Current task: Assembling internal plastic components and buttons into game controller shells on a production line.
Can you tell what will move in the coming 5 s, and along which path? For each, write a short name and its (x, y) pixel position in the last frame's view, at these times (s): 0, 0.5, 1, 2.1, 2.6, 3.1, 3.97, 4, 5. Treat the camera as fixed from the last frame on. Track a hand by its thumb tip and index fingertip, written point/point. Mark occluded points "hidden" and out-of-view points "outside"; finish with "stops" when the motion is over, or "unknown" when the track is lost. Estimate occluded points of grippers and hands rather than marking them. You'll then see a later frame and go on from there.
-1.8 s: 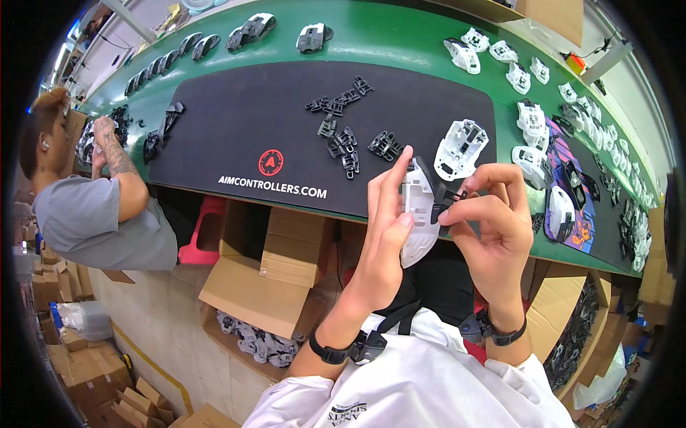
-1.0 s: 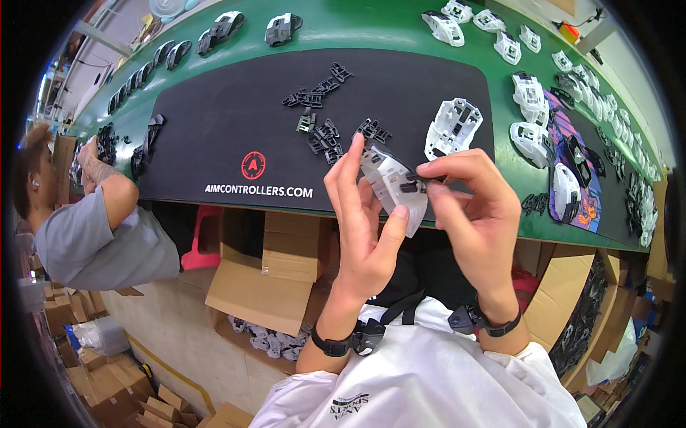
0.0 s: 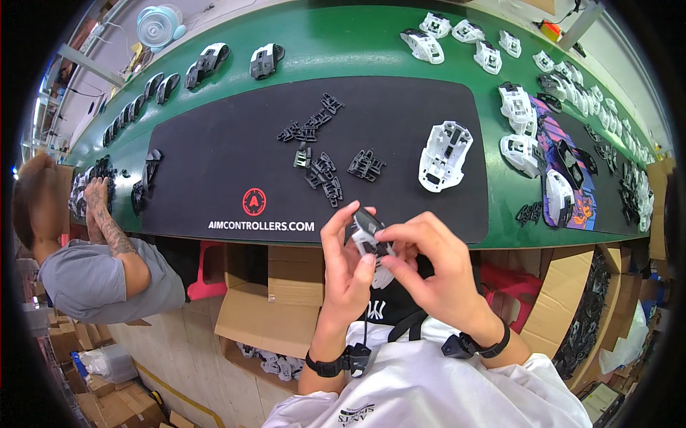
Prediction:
white mouse shell: (371, 244) (329, 249) (359, 243) (373, 244) (375, 237) (364, 222) (384, 248) (385, 248) (399, 253)
small black button piece: (370, 246) (324, 253) (353, 244) (372, 237) (376, 229) (362, 219) hidden hidden hidden
black curved side panel: hidden hidden hidden (411, 247) (399, 255) (386, 243) (408, 250) (409, 250) (423, 278)
left hand: (370, 256)/(348, 201) (338, 267)/(309, 201) (367, 262)/(342, 190) (360, 259)/(356, 200) (364, 254)/(362, 200) (377, 252)/(341, 203) (406, 285)/(390, 217) (408, 289)/(393, 219) (420, 309)/(407, 229)
right hand: (389, 260)/(385, 235) (608, 260)/(602, 257) (581, 322)/(585, 323) (427, 248)/(416, 224) (431, 257)/(418, 241) (408, 246)/(404, 212) (416, 247)/(411, 212) (418, 242)/(406, 214) (441, 261)/(443, 238)

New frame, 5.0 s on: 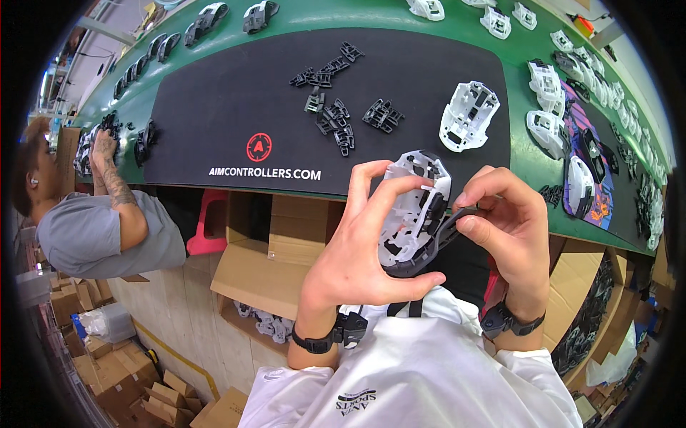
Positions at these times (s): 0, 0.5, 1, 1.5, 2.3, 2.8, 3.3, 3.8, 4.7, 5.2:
white mouse shell: (413, 211) (417, 212) (419, 219) (441, 189) (349, 131) (423, 150) (456, 137) (294, 5) (288, 14) (288, 14)
white mouse shell: (426, 7) (426, 7) (426, 7) (426, 7) (426, 7) (426, 7) (426, 7) (426, 7) (421, 15) (429, 163)
black curved side panel: (437, 242) (435, 237) (437, 240) (441, 232) (369, 170) (425, 185) (444, 170) hidden hidden hidden
small black button piece: hidden hidden hidden hidden hidden hidden hidden hidden (492, 48) (460, 158)
left hand: (429, 278)/(424, 185) (424, 275)/(427, 188) (424, 254)/(434, 181) (445, 235)/(405, 133) (341, 165)/(329, 90) (451, 184)/(398, 115) (481, 178)/(428, 110) (307, 4)/(276, 3) outside (436, 170)/(413, 114)
right hand: (459, 225)/(464, 199) (456, 213)/(461, 187) (461, 221)/(454, 199) (469, 238)/(479, 215) (397, 185)/(384, 141) (458, 202)/(448, 171) (486, 184)/(477, 153) (368, 58)/(377, 42) (506, 69)/(501, 48) (465, 173)/(473, 145)

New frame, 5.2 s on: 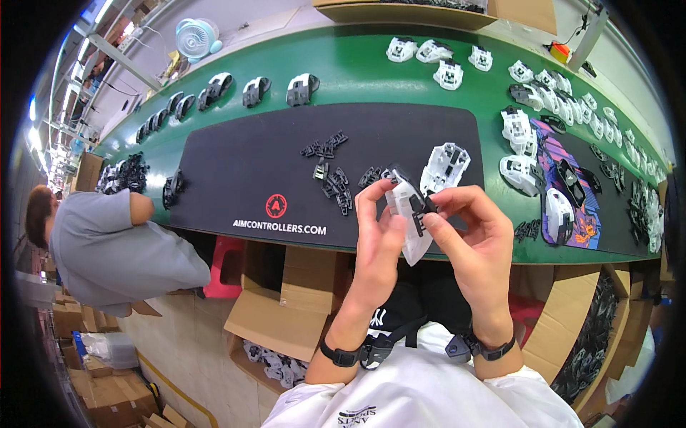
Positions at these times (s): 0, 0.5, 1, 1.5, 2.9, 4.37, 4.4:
white mouse shell: (409, 217) (392, 212) (364, 223) (377, 212) (368, 215) (372, 221) (372, 221)
small black button piece: (422, 212) (403, 216) (360, 222) (371, 206) (374, 208) hidden hidden
black curved side panel: hidden hidden hidden hidden (412, 216) (397, 248) (396, 249)
left hand: (407, 223)/(392, 181) (403, 234)/(381, 188) (362, 231)/(355, 196) (368, 213)/(378, 188) (336, 214)/(375, 213) (394, 267)/(353, 181) (394, 264)/(351, 181)
right hand: (427, 222)/(432, 201) (406, 226)/(417, 208) (609, 274)/(606, 277) (587, 337)/(593, 335) (434, 220)/(436, 210) (417, 246)/(411, 222) (417, 245)/(410, 221)

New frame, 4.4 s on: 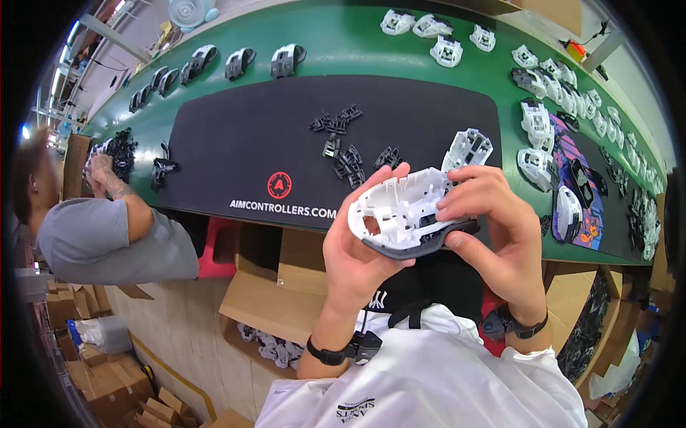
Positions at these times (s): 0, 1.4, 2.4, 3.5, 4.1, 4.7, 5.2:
white mouse shell: (405, 213) (311, 42) stops
white mouse shell: (398, 22) (381, 29) (416, 168) (387, 209) (326, 187) (364, 181) (397, 196)
small black button piece: hidden (367, 115) (447, 175) (395, 209) (315, 189) (356, 177) (393, 191)
left hand: (425, 261)/(373, 162) (388, 37)/(360, 31) (432, 191)/(397, 130) (385, 220)/(387, 195) (316, 197)/(318, 165) (354, 191)/(370, 179) (367, 197)/(404, 180)
right hand: (447, 239)/(446, 215) (394, 122)/(390, 123) (449, 185)/(453, 152) (411, 212)/(417, 179) (601, 305)/(601, 312) (590, 338)/(593, 337) (540, 267)/(540, 248)

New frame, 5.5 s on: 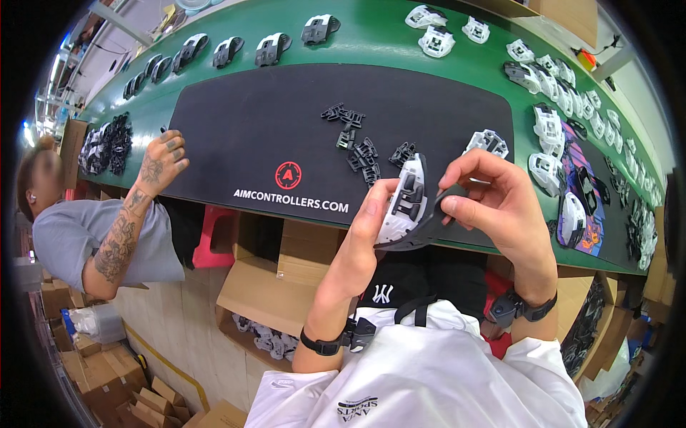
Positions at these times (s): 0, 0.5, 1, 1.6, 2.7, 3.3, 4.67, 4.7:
white mouse shell: (404, 201) (410, 210) (421, 207) (373, 83) (360, 28) stops
white mouse shell: (426, 16) (426, 16) (426, 16) (426, 16) (443, 41) (468, 194) (470, 179) (470, 179)
black curved side panel: (427, 226) (428, 208) (442, 251) (385, 97) hidden hidden hidden hidden
small black button piece: hidden hidden hidden hidden (530, 115) (510, 198) (488, 180) (489, 180)
left hand: (370, 188)/(414, 183) (419, 242)/(409, 186) (439, 267)/(379, 142) (373, 64)/(345, 60) (429, 68)/(427, 33) (456, 221)/(450, 201) (469, 218)/(460, 198) (471, 218)/(462, 200)
right hand: (445, 208)/(445, 183) (439, 196)/(435, 166) (471, 232)/(478, 208) (454, 141)/(459, 107) (527, 127)/(528, 84) (504, 208)/(530, 200) (488, 213)/(501, 198) (485, 216)/(498, 199)

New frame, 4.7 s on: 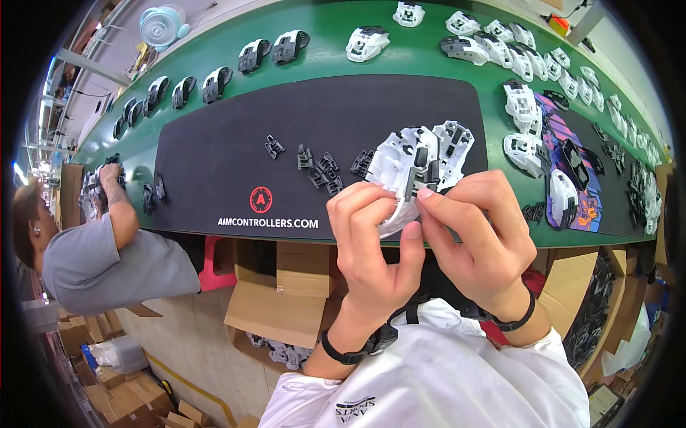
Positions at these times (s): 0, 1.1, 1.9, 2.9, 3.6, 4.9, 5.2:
white mouse shell: (403, 177) (400, 223) (377, 221) (365, 212) (349, 239) (366, 202) (385, 217)
small black button piece: (424, 173) hidden hidden (369, 206) hidden hidden hidden
black curved side panel: hidden hidden hidden hidden (385, 219) (386, 243) (390, 262)
left hand: (415, 219)/(396, 201) (404, 237)/(382, 240) (355, 215)/(339, 229) (341, 202)/(339, 216) (293, 217)/(356, 233) (364, 257)/(346, 234) (373, 272)/(360, 246)
right hand: (432, 214)/(433, 194) (425, 233)/(426, 225) (583, 290)/(585, 289) (605, 319)/(608, 316) (412, 204)/(410, 205) (407, 249)/(395, 232) (411, 254)/(400, 244)

